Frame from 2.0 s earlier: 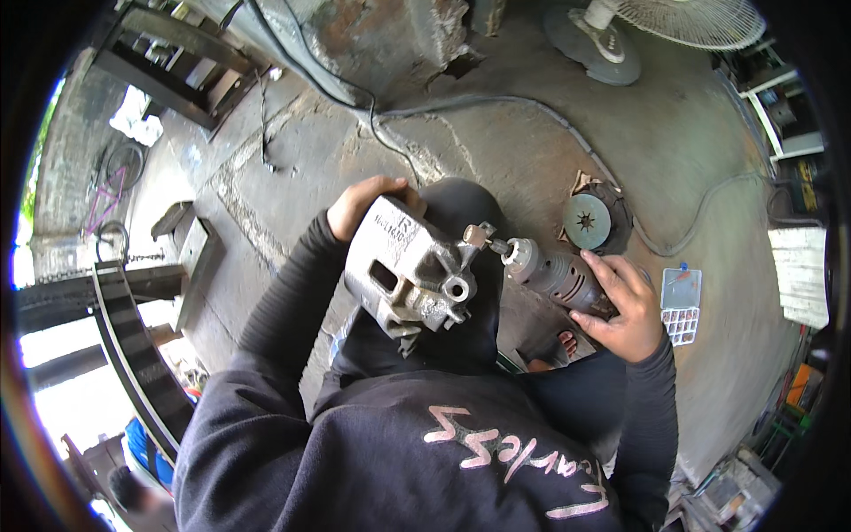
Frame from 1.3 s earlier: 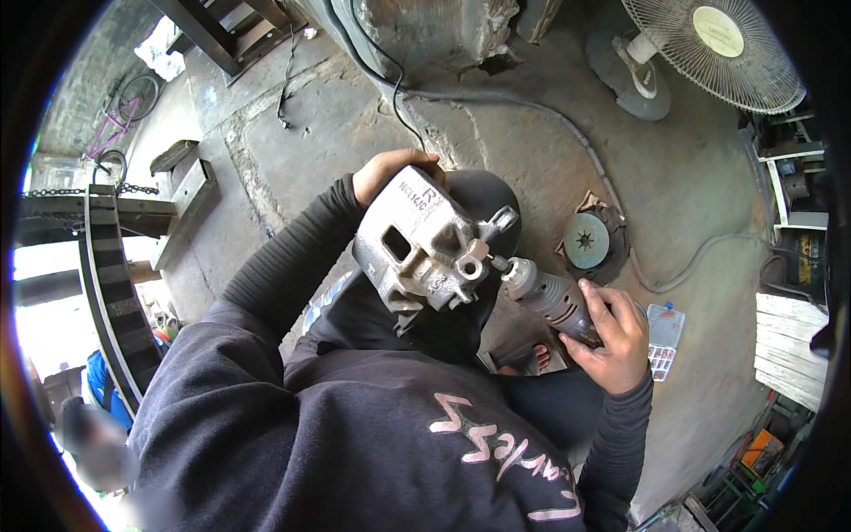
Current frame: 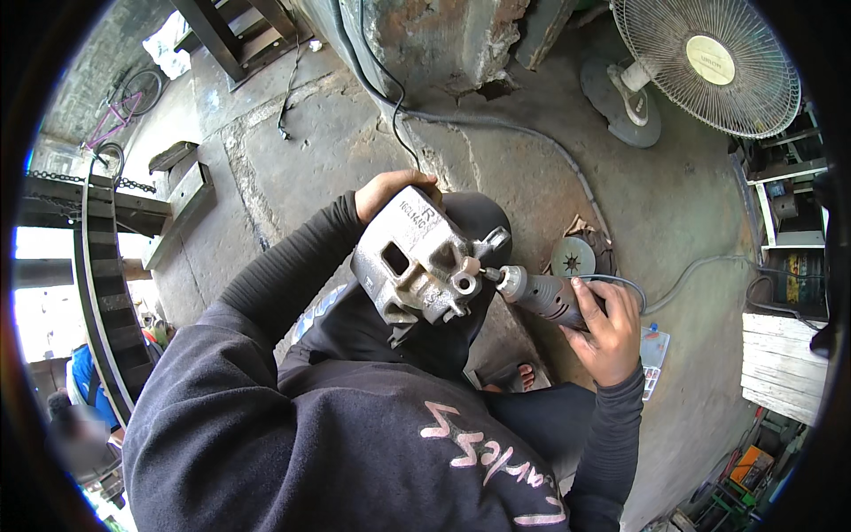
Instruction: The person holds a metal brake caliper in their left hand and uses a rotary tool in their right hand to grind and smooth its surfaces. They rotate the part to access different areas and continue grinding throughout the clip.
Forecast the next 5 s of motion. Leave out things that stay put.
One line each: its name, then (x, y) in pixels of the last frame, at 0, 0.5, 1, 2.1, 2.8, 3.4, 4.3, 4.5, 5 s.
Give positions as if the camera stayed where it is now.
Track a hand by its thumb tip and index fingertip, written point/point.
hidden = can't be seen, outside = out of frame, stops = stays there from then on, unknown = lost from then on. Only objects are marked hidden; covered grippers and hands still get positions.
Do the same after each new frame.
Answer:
gray corded rotary tool: (548, 295) (542, 296) (542, 298) (538, 302) (535, 303) (502, 355) (503, 348) stops
left hand: (430, 173)/(427, 208) (429, 173)/(429, 207) (428, 174)/(426, 205) (427, 175)/(427, 202) (427, 175)/(428, 203) (395, 176)/(410, 208) (400, 177)/(413, 205) (399, 171)/(407, 209) (401, 175)/(414, 202)
right hand: (569, 328)/(573, 275) (560, 328)/(565, 275) (557, 330)/(569, 277) (548, 336)/(565, 284) (548, 342)/(568, 291) (497, 414)/(539, 358) (492, 404)/(537, 351) stops

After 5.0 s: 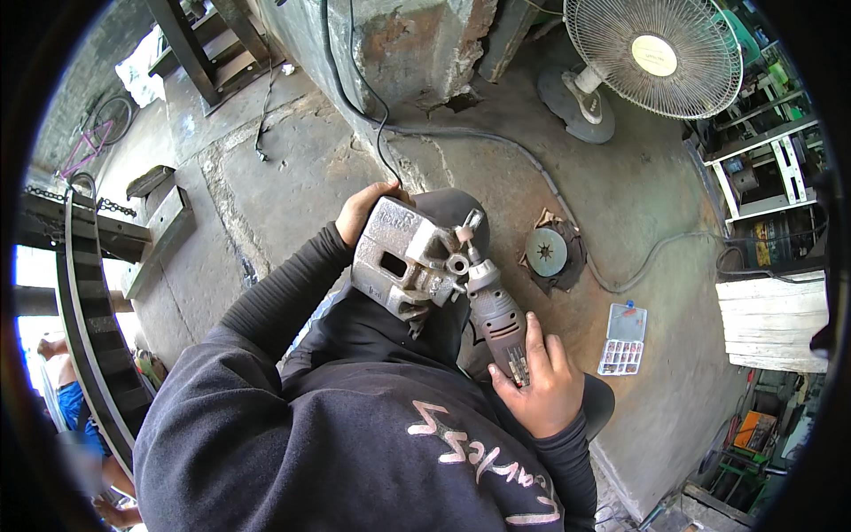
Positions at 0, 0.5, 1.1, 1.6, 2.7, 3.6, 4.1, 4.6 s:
metal brake caliper: (410, 259) (408, 259) (406, 259) (406, 254) (421, 286) (417, 287) stops
gray corded rotary tool: (500, 319) (498, 328) (496, 323) (503, 328) (501, 370) (527, 345) (523, 345) (519, 350)
left hand: (389, 179)/(402, 202) (389, 177)/(401, 204) (388, 176)/(397, 205) (385, 171)/(396, 191) (384, 221)/(395, 250) (377, 225)/(389, 252) stops
right hand: (496, 371)/(530, 314) (495, 376)/(528, 319) (499, 377)/(530, 317) (501, 386)/(537, 328) (505, 422)/(536, 369) (553, 393)/(561, 335) (551, 396)/(559, 338) (544, 400)/(555, 341)

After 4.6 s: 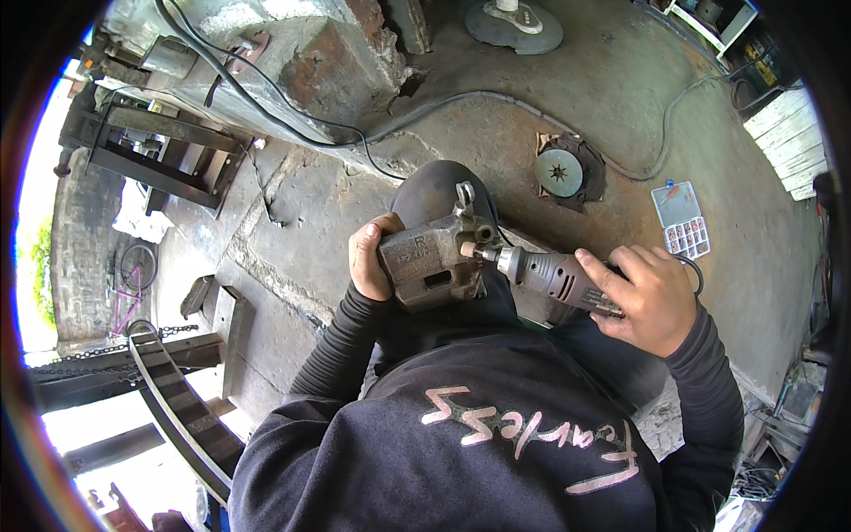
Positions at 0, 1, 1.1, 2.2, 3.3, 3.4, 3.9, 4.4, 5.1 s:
gray corded rotary tool: (553, 277) (552, 288) (551, 283) (551, 280) (548, 286) (546, 296) (549, 276) stops
right hand: (606, 316)/(580, 251) (601, 326)/(579, 262) (600, 325)/(579, 261) (597, 323)/(578, 257) (596, 330)/(577, 266) (597, 332)/(577, 269) (590, 319)/(576, 255) (591, 321)/(576, 256) (592, 326)/(576, 259)

